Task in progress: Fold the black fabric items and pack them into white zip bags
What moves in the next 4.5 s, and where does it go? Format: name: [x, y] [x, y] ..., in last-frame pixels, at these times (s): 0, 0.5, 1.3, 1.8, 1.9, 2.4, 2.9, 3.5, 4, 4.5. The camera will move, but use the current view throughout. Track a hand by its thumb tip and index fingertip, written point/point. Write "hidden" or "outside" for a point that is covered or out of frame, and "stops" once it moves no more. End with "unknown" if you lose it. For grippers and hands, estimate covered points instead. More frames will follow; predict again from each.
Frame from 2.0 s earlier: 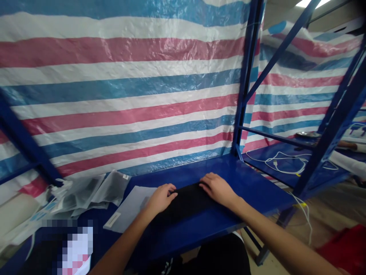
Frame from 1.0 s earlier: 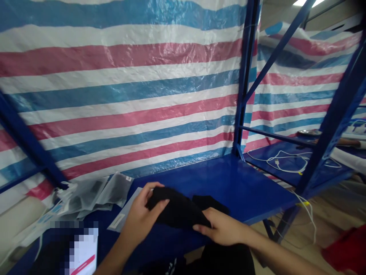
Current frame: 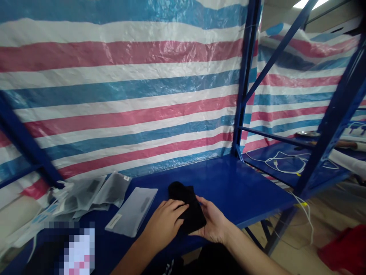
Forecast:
black fabric item: [188, 206] [185, 211] [183, 215] [181, 219] [180, 222] [180, 219] [181, 214] [182, 206] [184, 222] [182, 203]
white zip bag: [132, 211] [132, 211] [132, 211] [132, 211] [132, 211] [132, 211] [132, 211] [132, 211] [132, 211] [137, 203]
left hand: [180, 216]/[191, 206] [178, 210]/[187, 200] [180, 264]/[188, 227] [181, 221]/[180, 191] [178, 198]/[176, 180] outside/[185, 214] [173, 210]/[174, 209] [171, 201]/[174, 196] [173, 201]/[173, 193] [143, 213]/[141, 216]
right hand: [195, 197]/[184, 205] [194, 216]/[196, 213] [207, 250]/[187, 226] [201, 244]/[188, 235] [201, 245]/[187, 236] [195, 228]/[188, 223] [189, 208]/[188, 206] [182, 198]/[183, 188] [196, 217]/[195, 215] unknown

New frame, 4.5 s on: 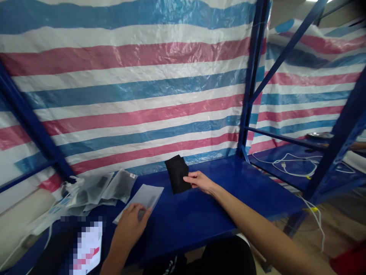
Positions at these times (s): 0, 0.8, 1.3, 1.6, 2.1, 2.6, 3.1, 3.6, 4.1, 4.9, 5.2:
black fabric item: [186, 202] [185, 181] [189, 184] [183, 180] [182, 180] [184, 183] [185, 176] hidden hidden hidden hidden
white zip bag: [143, 199] [177, 177] [176, 179] [178, 174] [180, 182] [180, 182] [178, 178] [185, 174] [175, 188] [133, 193] [133, 193]
white zip bag: [90, 190] [90, 190] [90, 190] [90, 190] [90, 190] [90, 190] [90, 190] [90, 190] [90, 190] [90, 190] [99, 186]
left hand: [148, 210]/[146, 213] [172, 192]/[175, 176] [179, 190]/[189, 174] [175, 184]/[182, 171] [176, 184]/[185, 170] [179, 190]/[182, 175] [175, 183]/[180, 180] [178, 185]/[182, 185] [165, 188]/[167, 187] [104, 198]/[105, 190] [98, 195]/[101, 192]

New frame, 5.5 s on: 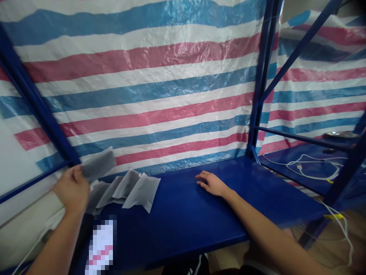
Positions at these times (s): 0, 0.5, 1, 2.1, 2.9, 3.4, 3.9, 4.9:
white zip bag: [98, 164] [191, 179] [178, 180] [187, 179] [193, 178] [185, 184] [189, 190] [173, 197]
black fabric item with red logo: hidden hidden hidden [187, 179] [196, 181] [202, 182] [210, 180] [205, 205]
left hand: [84, 170]/[88, 167] [182, 182]/[187, 180] [189, 188]/[193, 183] [171, 180]/[174, 179] [180, 181]/[181, 179] [171, 183]/[172, 184] [188, 184]/[189, 177] [178, 192]/[181, 185]
right hand: [199, 182]/[195, 179] [201, 176]/[199, 171] [194, 187]/[196, 186] [200, 180]/[197, 178] [197, 178]/[194, 175] [198, 177]/[198, 179] [210, 175]/[210, 165] [224, 174]/[214, 173]

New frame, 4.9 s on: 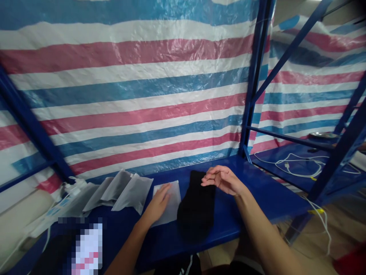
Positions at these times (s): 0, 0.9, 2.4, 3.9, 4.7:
white zip bag: [134, 193] [134, 193] [134, 193] [170, 177] [163, 178]
black fabric item with red logo: [197, 206] [214, 216] [213, 192] [220, 199] [220, 199]
left hand: [171, 194]/[174, 185] [184, 188]/[187, 185] [186, 213]/[180, 197] [161, 182]/[171, 172] [179, 181]/[181, 179]
right hand: [217, 175]/[207, 173] [219, 180]/[218, 183] [197, 191]/[195, 188] [180, 178]/[176, 171] [181, 179]/[180, 181]

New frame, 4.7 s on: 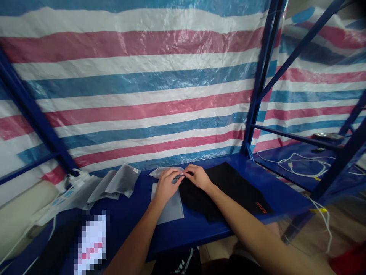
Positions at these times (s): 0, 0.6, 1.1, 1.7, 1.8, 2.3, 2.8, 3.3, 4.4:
black fabric item: hidden [175, 168] [184, 165] [181, 172] [181, 171] [193, 164] [191, 166] [189, 167] [215, 188]
white zip bag: [166, 173] [174, 171] [178, 163] [180, 172] [180, 170] [163, 183] [167, 195] [166, 202] [166, 202]
left hand: [182, 176]/[183, 174] [161, 170]/[163, 170] [169, 169]/[165, 163] [169, 172]/[173, 172] [169, 172]/[172, 173] [151, 183]/[153, 185] [160, 188]/[155, 179] [186, 176]/[180, 155] [189, 170]/[187, 169]
right hand: [183, 174]/[182, 176] [189, 168]/[186, 166] [186, 166]/[187, 158] [180, 176]/[180, 174] [181, 175]/[181, 174] [198, 166]/[198, 165] unknown

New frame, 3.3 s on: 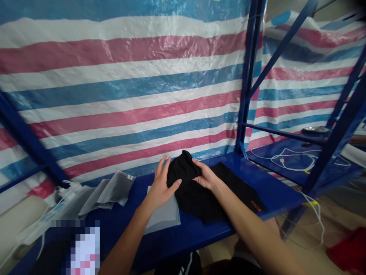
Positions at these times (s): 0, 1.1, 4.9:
black fabric item: [183, 171] [210, 191] [213, 198]
left hand: [180, 181]/[173, 159] [183, 175]/[181, 173] unknown
right hand: [191, 160]/[187, 161] [236, 181]/[233, 173] [213, 170]/[213, 171]

